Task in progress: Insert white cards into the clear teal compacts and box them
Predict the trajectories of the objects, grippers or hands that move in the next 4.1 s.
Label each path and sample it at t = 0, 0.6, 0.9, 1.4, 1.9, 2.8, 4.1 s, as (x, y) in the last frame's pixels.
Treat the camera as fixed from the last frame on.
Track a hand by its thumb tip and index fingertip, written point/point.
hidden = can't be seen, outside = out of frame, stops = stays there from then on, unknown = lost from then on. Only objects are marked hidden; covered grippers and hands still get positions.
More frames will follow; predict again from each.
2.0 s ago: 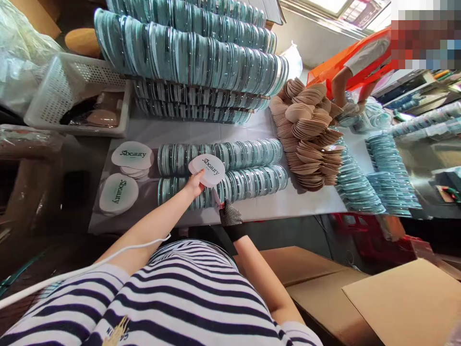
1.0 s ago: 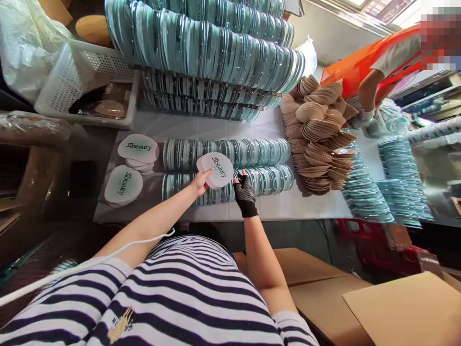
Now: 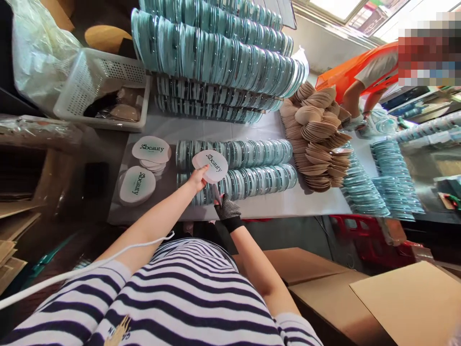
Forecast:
stack of white printed cards: (210, 165) (210, 166) (207, 165) (210, 170) (195, 166) (189, 165) (188, 168)
white printed card: hidden hidden hidden (216, 170) (223, 190) hidden hidden
left hand: (210, 165)/(207, 162) (207, 166)/(206, 163) (204, 166)/(204, 163) (210, 170)/(209, 167) (194, 168)/(194, 166) (188, 170)/(188, 163) (188, 174)/(191, 167)
right hand: (217, 201)/(220, 199) (216, 195)/(215, 196) (209, 201)/(208, 200) (227, 176)/(233, 164) (231, 197)/(237, 185) (201, 196)/(204, 195) unknown

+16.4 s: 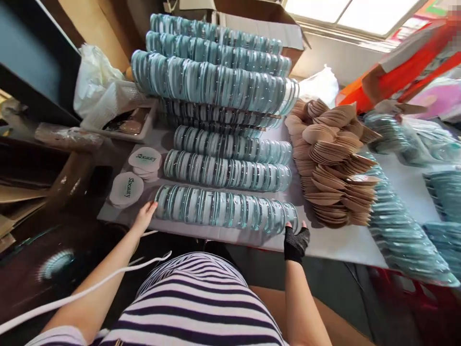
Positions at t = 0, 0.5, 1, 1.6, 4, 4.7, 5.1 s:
row of clear teal compacts: (225, 210) (227, 209) (214, 210) (214, 210) (219, 211) stops
left hand: (157, 202)/(158, 201) (164, 191)/(167, 185) (168, 188)/(171, 182) (168, 188)/(169, 182) (175, 200)/(177, 189) (188, 206)/(193, 193) (189, 207)/(194, 195)
right hand: (289, 220)/(300, 218) (173, 188)/(177, 188) (165, 198)/(168, 195) (169, 224)/(173, 224) (176, 222)/(173, 223) (199, 193)/(201, 194) (195, 191)/(197, 188)

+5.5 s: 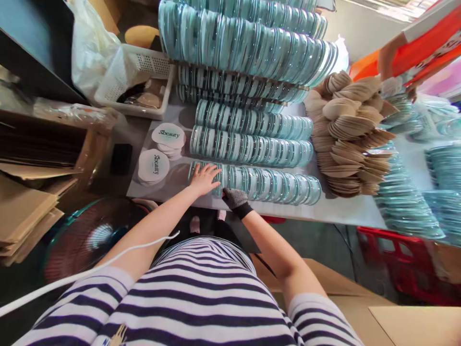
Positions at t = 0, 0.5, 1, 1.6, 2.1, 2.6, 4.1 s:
left hand: (219, 182)/(221, 170) (225, 184)/(227, 168) (231, 188)/(234, 174) (231, 187)/(234, 173) (245, 191)/(249, 175) (244, 191)/(248, 175) (257, 189)/(257, 173)
right hand: (224, 193)/(223, 192) (236, 183)/(236, 184) (233, 170)/(234, 169) (234, 206)/(232, 204) (252, 173)/(252, 174) (249, 200)/(247, 201) (255, 208)/(253, 206)

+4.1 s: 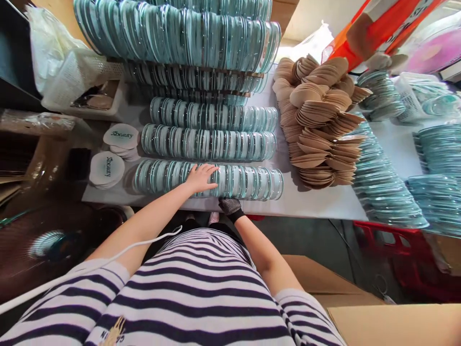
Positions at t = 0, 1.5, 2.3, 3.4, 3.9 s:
left hand: (216, 185)/(217, 169) (229, 185)/(229, 169) (243, 188)/(244, 170) (243, 187)/(243, 171) (246, 187)/(248, 169)
right hand: (219, 205)/(219, 203) (232, 204)/(231, 202) (246, 171)/(246, 171) unknown

